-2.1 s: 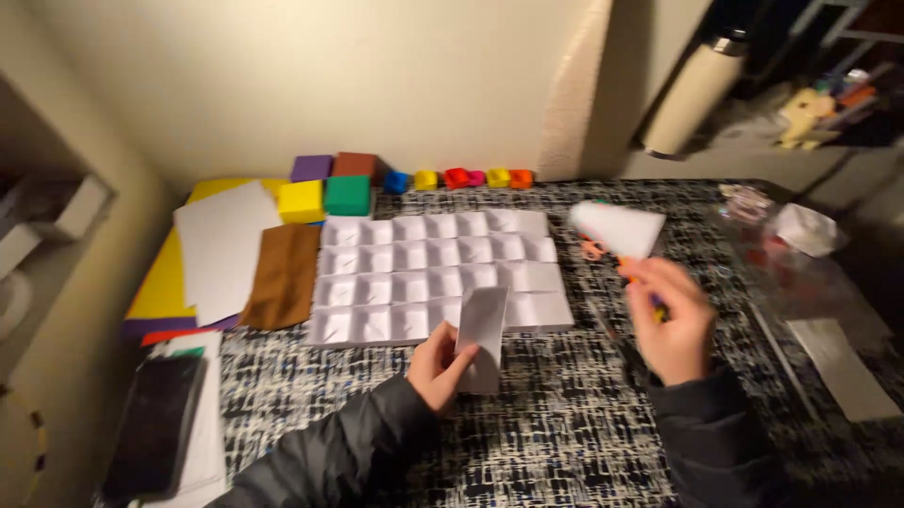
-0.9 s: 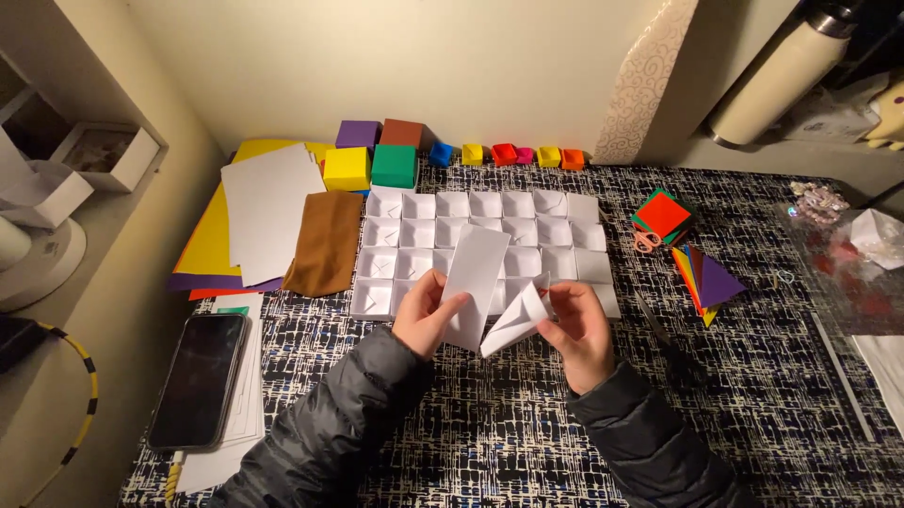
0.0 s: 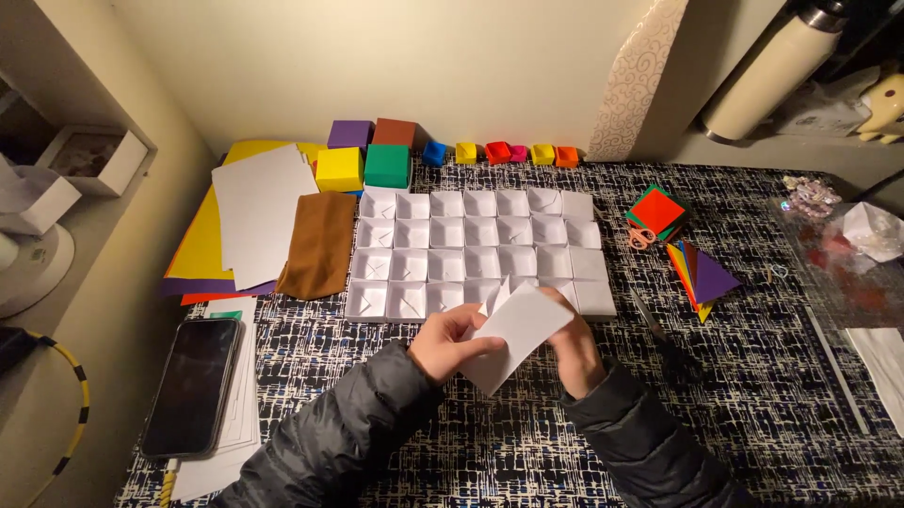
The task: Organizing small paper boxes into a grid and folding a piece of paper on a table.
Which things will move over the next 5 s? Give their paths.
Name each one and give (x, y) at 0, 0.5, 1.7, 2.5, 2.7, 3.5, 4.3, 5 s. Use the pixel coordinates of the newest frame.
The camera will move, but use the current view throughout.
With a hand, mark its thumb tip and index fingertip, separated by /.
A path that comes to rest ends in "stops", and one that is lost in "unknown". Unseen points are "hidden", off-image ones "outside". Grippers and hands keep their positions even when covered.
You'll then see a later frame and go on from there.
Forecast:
white rectangular paper strip: (517, 336) (526, 336) (527, 343) (522, 354) (523, 354) (534, 339) (527, 313) (527, 308)
folded white triangular paper: (499, 298) (501, 301) (512, 330) (514, 353) (514, 353) (523, 338) (519, 313) (517, 306)
left hand: (502, 345)/(491, 339) (506, 346)/(494, 330) (511, 339)/(510, 310) (513, 349)/(506, 328) (512, 346)/(506, 333) (510, 335)/(506, 338) (498, 316)/(497, 322) (497, 326)/(492, 331)
right hand: (544, 325)/(534, 288) (520, 333)/(526, 314) (521, 328)/(531, 290) (523, 320)/(527, 297) (518, 326)/(527, 304) (527, 309)/(536, 294) (551, 292)/(551, 300) (507, 329)/(521, 346)

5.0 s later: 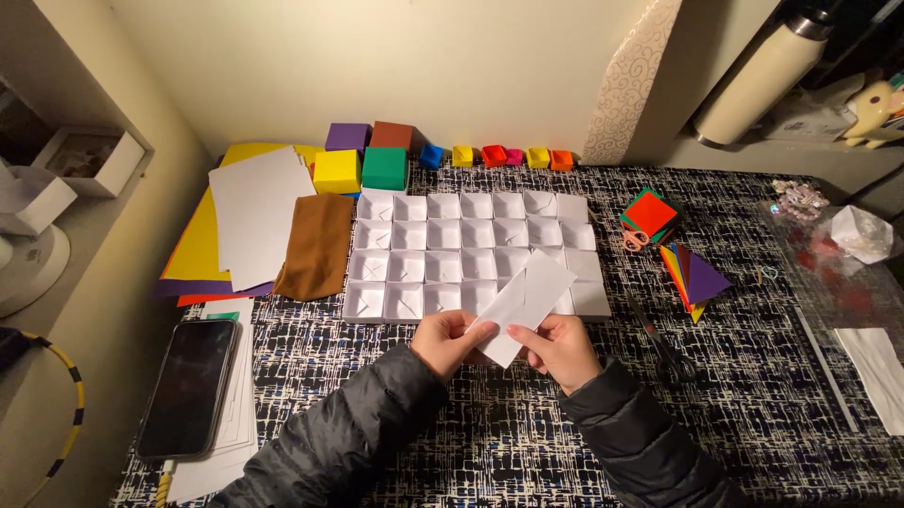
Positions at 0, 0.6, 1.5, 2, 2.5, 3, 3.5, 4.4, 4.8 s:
white rectangular paper strip: (524, 308) (511, 325) (491, 318) (483, 316) (480, 310) (486, 298) (495, 303) (495, 301) (500, 309)
folded white triangular paper: (514, 306) (504, 320) (493, 328) (490, 328) (490, 322) (491, 309) stops
left hand: (494, 325)/(488, 331) (494, 325)/(488, 342) (502, 324)/(483, 323) (482, 319)/(468, 323) (481, 306)/(460, 326) (499, 323)/(486, 319) (501, 334)/(488, 317) (493, 334)/(474, 310) (502, 323)/(491, 326)
right hand: (504, 329)/(518, 346) (502, 348)/(504, 350) (507, 326)/(512, 325) (495, 324)/(504, 336) (498, 328)/(501, 341) (490, 334)/(495, 356) (512, 317)/(530, 352) (517, 311)/(518, 339) (512, 321)/(518, 348)

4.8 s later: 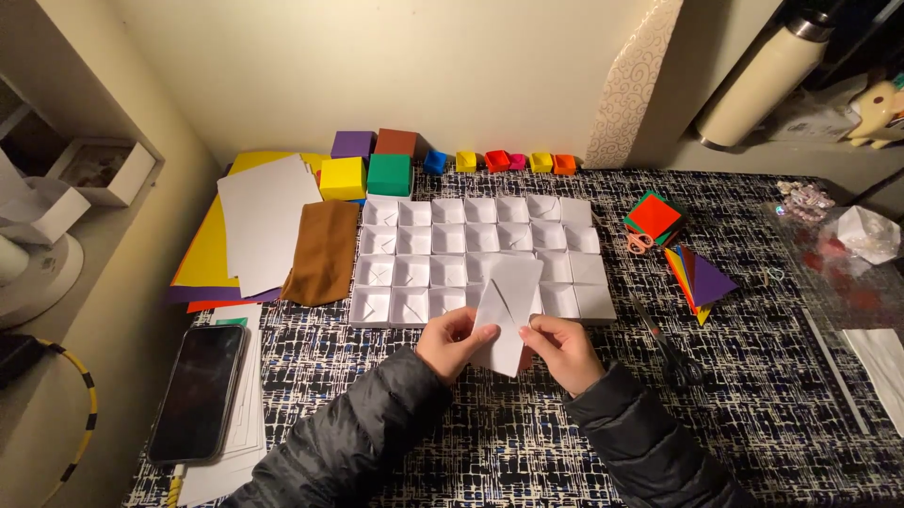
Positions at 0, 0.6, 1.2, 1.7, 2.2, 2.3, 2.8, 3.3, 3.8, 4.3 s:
white rectangular paper strip: (507, 315) (523, 327) (532, 342) (527, 342) (504, 318) (505, 324) (575, 299) (823, 346) (790, 345) (791, 347)
folded white triangular paper: (500, 317) (513, 331) (523, 350) (520, 346) (499, 313) (499, 320) (564, 298) (804, 345) (779, 343) (784, 339)
left hand: (509, 329)/(498, 331) (500, 330)/(499, 346) (517, 354)/(497, 361) (509, 347)/(493, 353) (472, 306)/(464, 307) (475, 310)/(467, 312) (493, 331)/(488, 318) (511, 387)/(510, 382) (517, 402)/(510, 392) (520, 380)/(524, 364)
right hand: (519, 327)/(525, 354) (515, 327)/(521, 331) (535, 319)/(546, 305) (550, 305)/(554, 306) (552, 302)/(545, 296) (534, 315)/(533, 298) (590, 293)/(601, 280) (843, 356)/(854, 361) (811, 351)/(840, 356) (643, 342)/(653, 316)

